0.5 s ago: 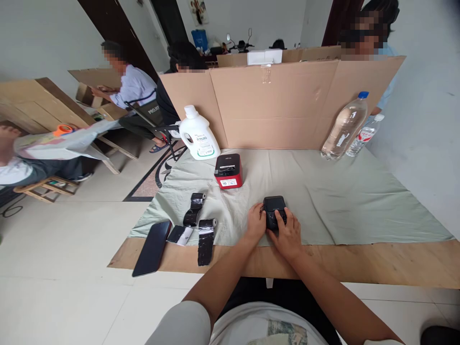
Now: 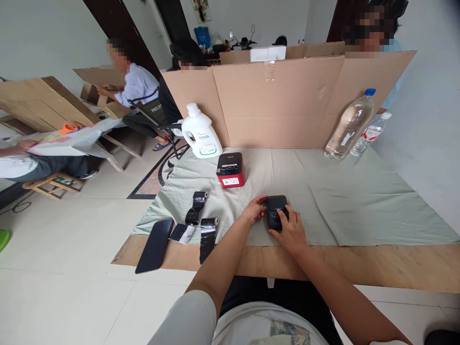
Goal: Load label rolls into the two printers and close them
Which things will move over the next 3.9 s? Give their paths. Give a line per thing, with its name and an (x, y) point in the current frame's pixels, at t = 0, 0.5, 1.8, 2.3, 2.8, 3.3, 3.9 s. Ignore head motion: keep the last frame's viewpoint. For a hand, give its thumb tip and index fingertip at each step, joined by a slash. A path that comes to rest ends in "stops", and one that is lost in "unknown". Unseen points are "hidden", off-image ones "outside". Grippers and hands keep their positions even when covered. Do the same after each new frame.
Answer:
left hand: (267, 210)/(269, 195) (267, 209)/(269, 195) (272, 199)/(273, 197) (279, 206)/(278, 205) (280, 205)/(279, 201) (205, 233)/(205, 227) (205, 227)/(215, 216)
right hand: (272, 226)/(278, 210) (272, 226)/(279, 212) (271, 223)/(286, 202) stops

